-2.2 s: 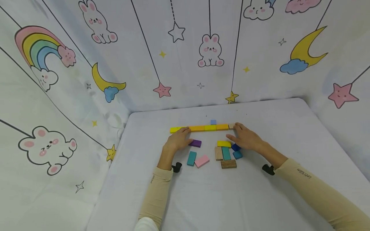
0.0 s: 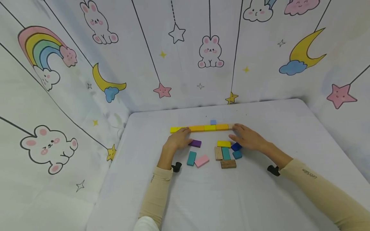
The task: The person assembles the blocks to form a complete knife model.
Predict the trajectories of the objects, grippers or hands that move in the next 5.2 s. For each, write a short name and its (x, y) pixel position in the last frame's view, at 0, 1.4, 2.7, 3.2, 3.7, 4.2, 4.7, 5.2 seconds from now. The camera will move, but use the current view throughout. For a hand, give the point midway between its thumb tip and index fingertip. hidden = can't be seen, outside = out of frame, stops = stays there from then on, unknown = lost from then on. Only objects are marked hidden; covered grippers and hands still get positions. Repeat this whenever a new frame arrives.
yellow rectangular block: (224, 144) (223, 143) (215, 140) (210, 138) (207, 136) (204, 135) (202, 134) (201, 133)
right hand: (233, 132) (224, 153) (215, 152) (211, 149) (208, 146) unknown

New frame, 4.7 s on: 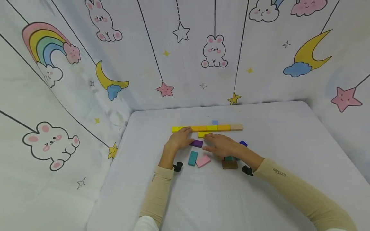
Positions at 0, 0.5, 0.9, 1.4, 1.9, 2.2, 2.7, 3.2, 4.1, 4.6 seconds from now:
purple rectangular block: (197, 143) (197, 143) (197, 143) (197, 143) (197, 143) (197, 143) (197, 143) (198, 142) (205, 141) (208, 141)
right hand: (205, 143) (203, 143) (204, 142) (203, 143) (201, 145) (199, 149) (200, 151) (201, 152) (207, 150) (210, 151)

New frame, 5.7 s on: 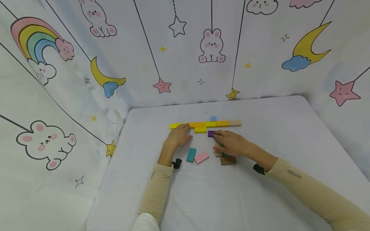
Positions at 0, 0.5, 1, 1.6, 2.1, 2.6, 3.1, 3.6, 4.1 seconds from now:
right hand: (215, 142) (213, 140) (213, 139) (213, 139) (213, 139) (213, 139) (212, 139) (212, 141) (216, 150)

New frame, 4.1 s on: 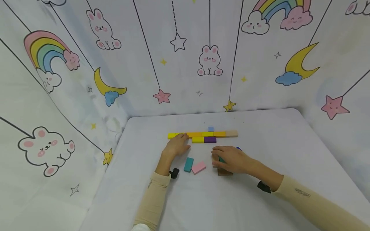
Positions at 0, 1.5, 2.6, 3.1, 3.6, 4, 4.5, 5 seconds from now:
light natural wood block: (215, 159) (215, 157) (217, 152) (219, 149) (222, 147) (223, 145) (223, 142) (222, 139)
right hand: (213, 159) (218, 171) (218, 162) (220, 160) (223, 156) (223, 154) (223, 151) (222, 148)

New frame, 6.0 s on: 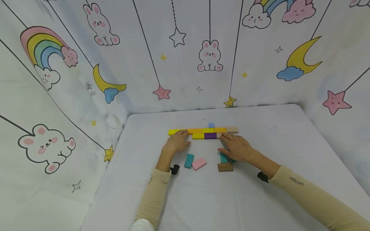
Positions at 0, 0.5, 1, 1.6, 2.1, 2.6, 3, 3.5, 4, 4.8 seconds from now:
small teal-blue block: (234, 160) (234, 160) (234, 160) (234, 160) (234, 158) (236, 158) (241, 156) (244, 154) (247, 149) (245, 144)
right hand: (221, 144) (224, 144) (232, 148) (238, 156) (235, 168) (238, 168) (242, 168) (246, 164) (248, 161) (246, 154)

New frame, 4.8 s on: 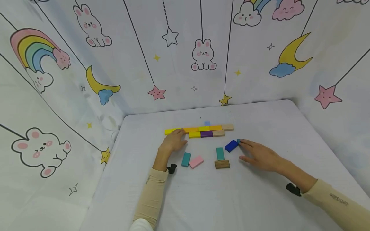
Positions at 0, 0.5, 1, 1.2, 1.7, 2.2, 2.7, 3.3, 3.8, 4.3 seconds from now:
small teal-blue block: (240, 141) (238, 139) (236, 138) (235, 136) (232, 134) (229, 133) stops
right hand: (242, 151) (240, 149) (237, 147) (236, 146) (233, 143) (229, 141) (227, 140) (227, 140) (233, 152) (233, 154)

